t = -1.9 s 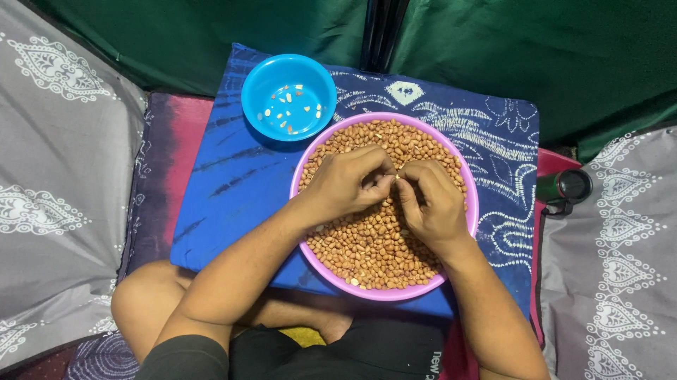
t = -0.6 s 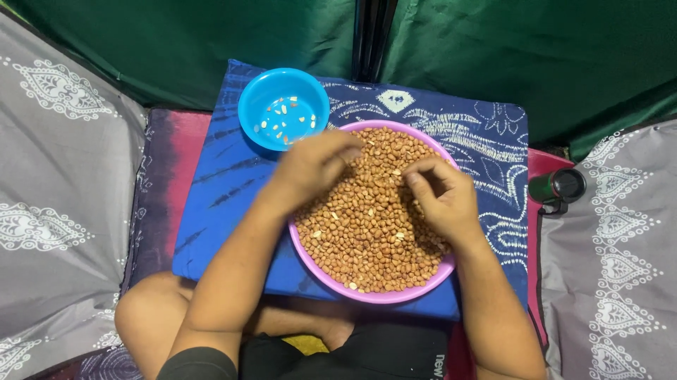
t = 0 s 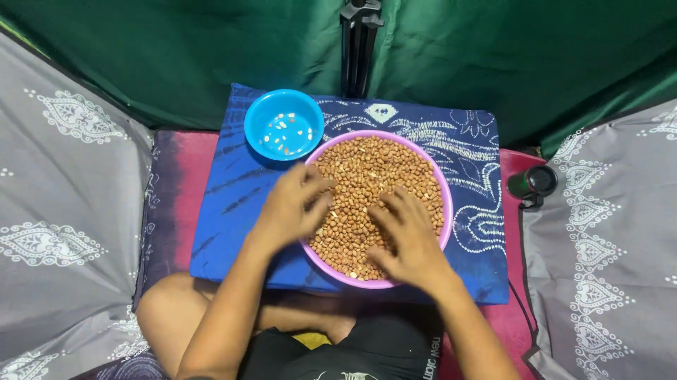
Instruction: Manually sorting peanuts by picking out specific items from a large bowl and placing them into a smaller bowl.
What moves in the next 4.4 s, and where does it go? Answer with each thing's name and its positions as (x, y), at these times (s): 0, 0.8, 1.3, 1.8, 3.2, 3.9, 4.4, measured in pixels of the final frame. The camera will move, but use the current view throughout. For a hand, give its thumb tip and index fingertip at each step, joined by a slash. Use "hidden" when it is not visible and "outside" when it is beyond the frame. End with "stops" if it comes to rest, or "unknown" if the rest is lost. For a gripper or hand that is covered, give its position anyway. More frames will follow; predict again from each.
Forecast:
brown peanut: hidden hidden hidden hidden hidden (373, 183) (385, 233)
left hand: (330, 200)/(333, 187) (334, 214)/(331, 189) (365, 233)/(379, 213) (355, 231)/(374, 206) (357, 166)/(356, 165) (375, 190)/(378, 182) (379, 237)/(380, 226)
right hand: (364, 252)/(367, 208) (361, 192)/(361, 176) (388, 230)/(385, 207) (392, 219)/(372, 196) (417, 233)/(405, 228) (419, 231)/(407, 227) (390, 237)/(390, 230)

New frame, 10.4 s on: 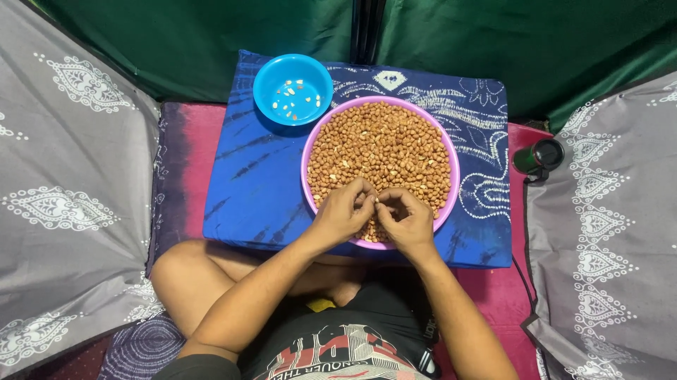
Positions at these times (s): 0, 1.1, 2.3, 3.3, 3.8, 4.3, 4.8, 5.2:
brown peanut: (377, 198) (378, 194) (298, 89) hidden hidden hidden hidden hidden
pale peanut piece: hidden hidden hidden (341, 159) (295, 96) hidden hidden hidden
brown peanut: hidden hidden hidden hidden hidden hidden (402, 178) (379, 199)
left hand: (374, 201)/(373, 202) (374, 198)/(374, 197) (295, 95)/(296, 90) (337, 166)/(337, 160) (293, 103)/(287, 97) (335, 186)/(341, 177) (353, 193)/(358, 186) (376, 202)/(379, 197)
right hand: (374, 206)/(377, 201) (381, 201)/(383, 199) (382, 202)/(379, 200) (381, 203)/(377, 201) (411, 181)/(406, 175) (419, 165)/(417, 159) (400, 182)/(402, 178) (383, 201)/(381, 197)

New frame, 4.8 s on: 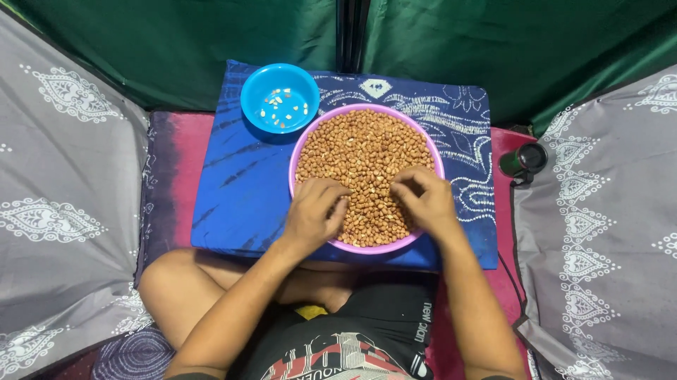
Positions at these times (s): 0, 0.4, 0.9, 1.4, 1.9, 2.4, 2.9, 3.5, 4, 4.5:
brown peanut: (394, 184) (372, 205) (368, 203) (367, 204) (365, 205) (368, 209) (302, 116) hidden hidden hidden
left hand: (345, 200)/(350, 193) (368, 208)/(372, 203) (365, 206)/(364, 201) (363, 210)/(362, 199) (363, 210)/(361, 201) (367, 213)/(366, 206) (299, 125)/(301, 118) (304, 135)/(305, 126) (361, 182)/(349, 149) (383, 195)/(393, 165)
right hand: (392, 188)/(394, 184) (376, 207)/(374, 203) (373, 207)/(370, 204) (370, 206)/(369, 205) (369, 208)/(366, 206) (374, 208)/(371, 209) (416, 186)/(411, 185) (415, 192)/(404, 188) (407, 194)/(399, 188) (415, 189)/(411, 186)

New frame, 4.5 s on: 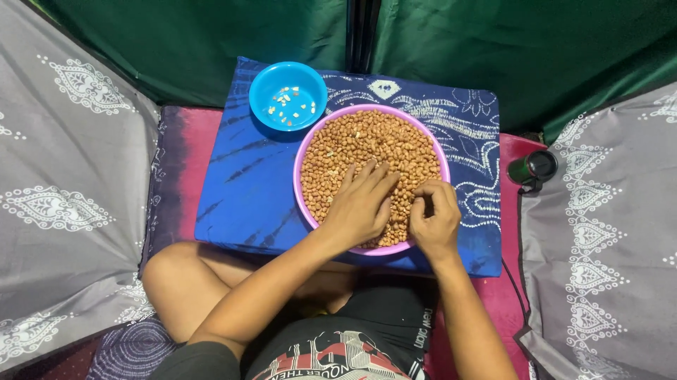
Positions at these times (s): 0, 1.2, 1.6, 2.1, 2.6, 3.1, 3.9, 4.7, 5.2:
small peanut piece: hidden hidden (336, 158) (334, 175) (301, 108) hidden hidden hidden hidden
left hand: (388, 202)/(399, 172) (329, 156)/(326, 153) (335, 161)/(333, 158) (333, 178)/(335, 174) (296, 115)/(301, 106) (373, 188)/(385, 183) (373, 186)/(371, 183) (348, 139)/(357, 126) (358, 150)/(357, 143)
right hand: (420, 197)/(415, 194) (422, 181)/(412, 178) (425, 179)/(415, 178) (427, 176)/(416, 176) (426, 177)/(415, 176) (424, 177)/(414, 176) stops

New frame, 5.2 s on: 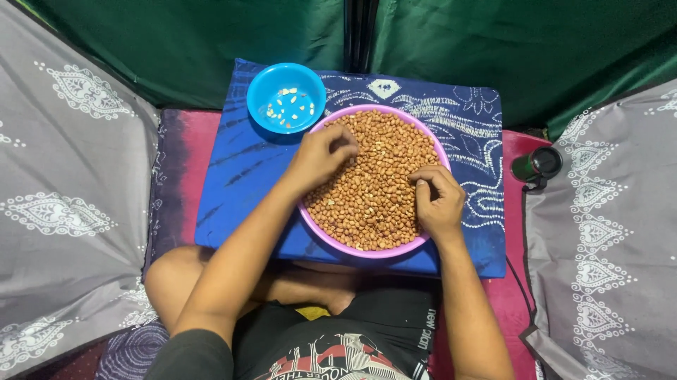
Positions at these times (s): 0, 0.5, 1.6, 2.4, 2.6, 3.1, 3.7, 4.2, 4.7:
brown peanut: (357, 149) (388, 200) (381, 208) (378, 206) (376, 202) (299, 115) hidden hidden hidden
left hand: (357, 154)/(355, 147) (381, 206)/(383, 200) (373, 210)/(375, 207) (374, 211)/(374, 203) (375, 209)/(375, 201) (295, 121)/(296, 117) (261, 118)/(273, 116) (260, 127)/(265, 133) (259, 126)/(266, 131)
right hand: (421, 181)/(410, 179) (394, 200)/(391, 199) (387, 211)/(382, 211) (401, 210)/(393, 211) (403, 210)/(390, 212) (421, 164)/(418, 150) (352, 195)/(342, 173) (407, 207)/(404, 189) (378, 221)/(371, 198)

